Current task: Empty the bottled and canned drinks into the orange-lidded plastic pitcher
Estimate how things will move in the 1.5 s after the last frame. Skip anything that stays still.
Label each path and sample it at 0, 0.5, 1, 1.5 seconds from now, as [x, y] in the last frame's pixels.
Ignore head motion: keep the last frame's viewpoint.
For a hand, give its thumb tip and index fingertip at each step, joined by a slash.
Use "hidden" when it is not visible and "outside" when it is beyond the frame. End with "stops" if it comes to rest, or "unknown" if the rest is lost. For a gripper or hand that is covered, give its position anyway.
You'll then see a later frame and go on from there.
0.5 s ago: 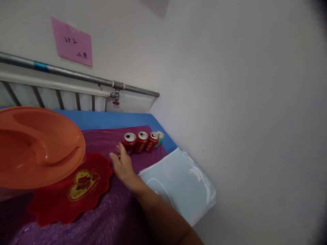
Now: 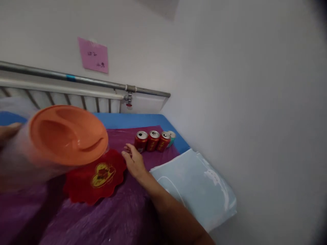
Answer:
orange-lidded plastic pitcher: hidden hidden [28, 203] [19, 208]
right hand: [124, 151]/[125, 144] [122, 153]/[121, 149] [119, 154]/[120, 151] [120, 152]/[122, 150]

